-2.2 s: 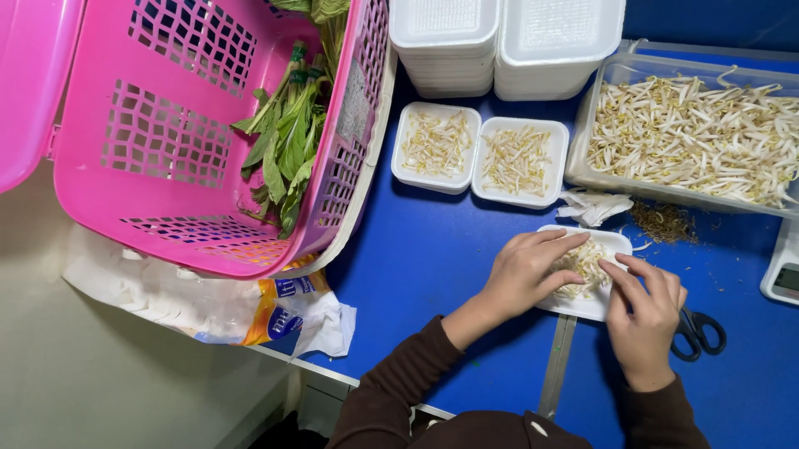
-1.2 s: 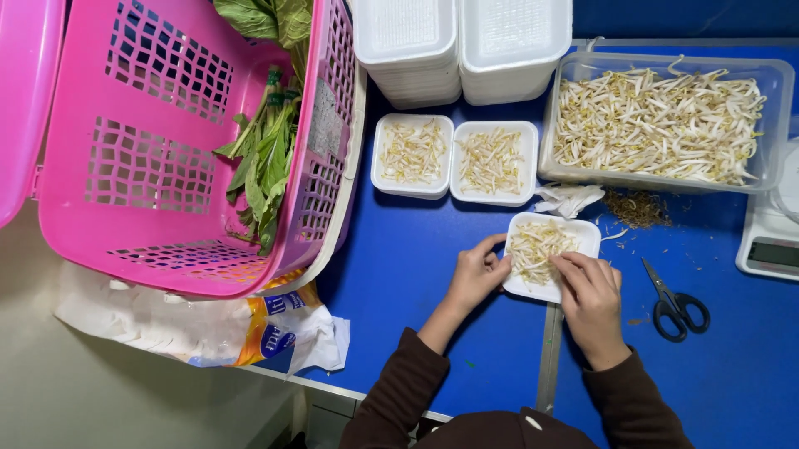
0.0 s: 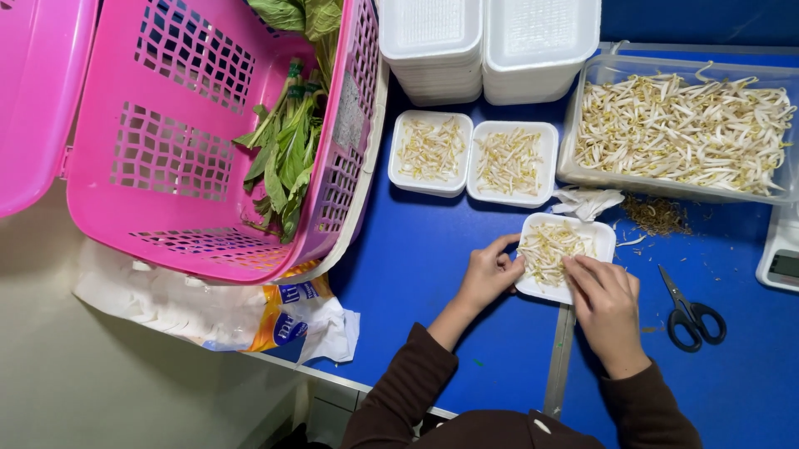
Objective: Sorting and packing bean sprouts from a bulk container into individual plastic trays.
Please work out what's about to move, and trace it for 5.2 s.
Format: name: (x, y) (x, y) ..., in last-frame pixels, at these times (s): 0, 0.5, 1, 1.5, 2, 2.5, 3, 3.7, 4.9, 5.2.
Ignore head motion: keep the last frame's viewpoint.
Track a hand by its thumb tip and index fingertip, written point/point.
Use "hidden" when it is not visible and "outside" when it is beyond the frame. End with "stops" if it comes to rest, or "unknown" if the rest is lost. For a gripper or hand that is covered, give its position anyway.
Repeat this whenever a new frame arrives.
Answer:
white foam tray of bean sprouts: (564, 258) (563, 258) (563, 258) (561, 258) (552, 270) stops
right hand: (568, 276)/(563, 262) (542, 267)/(525, 249) (562, 273)/(540, 250) (565, 274)/(546, 261) (604, 266)/(577, 245) (587, 252)/(581, 244) (572, 254)/(577, 248) (547, 289)/(547, 284) (551, 294)/(571, 255) (544, 281)/(549, 250)

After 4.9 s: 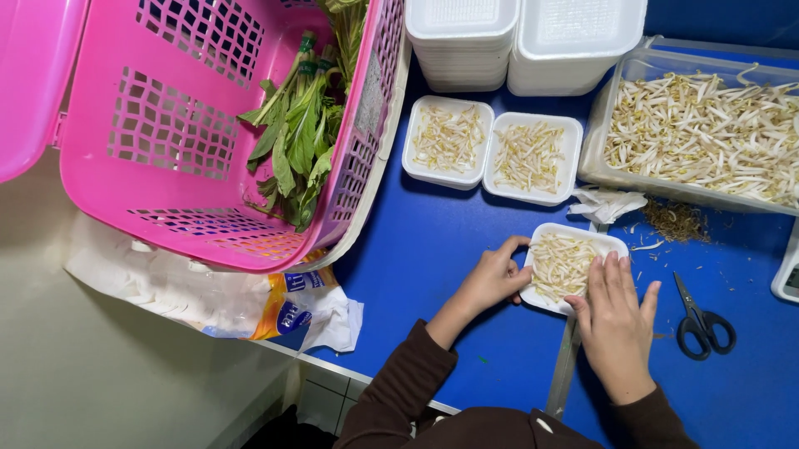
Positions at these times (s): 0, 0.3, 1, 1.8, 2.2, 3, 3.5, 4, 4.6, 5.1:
right hand: (571, 299)/(595, 260) (565, 285)/(573, 253) (569, 244)/(578, 246) (533, 282)/(536, 252) (534, 291)/(545, 249) (551, 305)/(564, 258) (539, 307)/(551, 261) (564, 319)/(564, 276) (552, 333)/(548, 293) (551, 330)/(554, 296)

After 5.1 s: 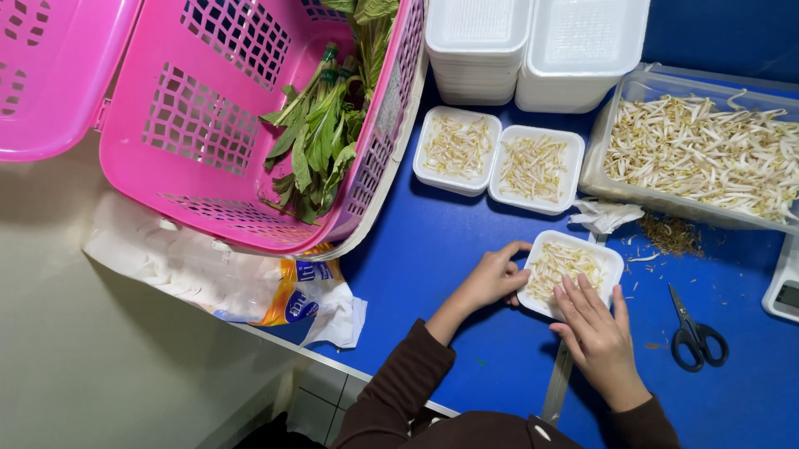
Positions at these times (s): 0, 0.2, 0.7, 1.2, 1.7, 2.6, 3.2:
white foam tray of bean sprouts: (569, 277) (556, 274) (541, 166) (547, 164) stops
left hand: (531, 273)/(535, 252) (514, 269)/(519, 246) (494, 177)/(495, 155) (504, 164)/(508, 146) (506, 163)/(500, 151) (645, 253)/(644, 227) (602, 302)/(603, 263)
right hand: (551, 325)/(555, 290) (610, 321)/(614, 290) (629, 317)/(626, 296) (639, 316)/(633, 296) (634, 317)/(630, 295) (608, 118)/(604, 101) (521, 30)/outside

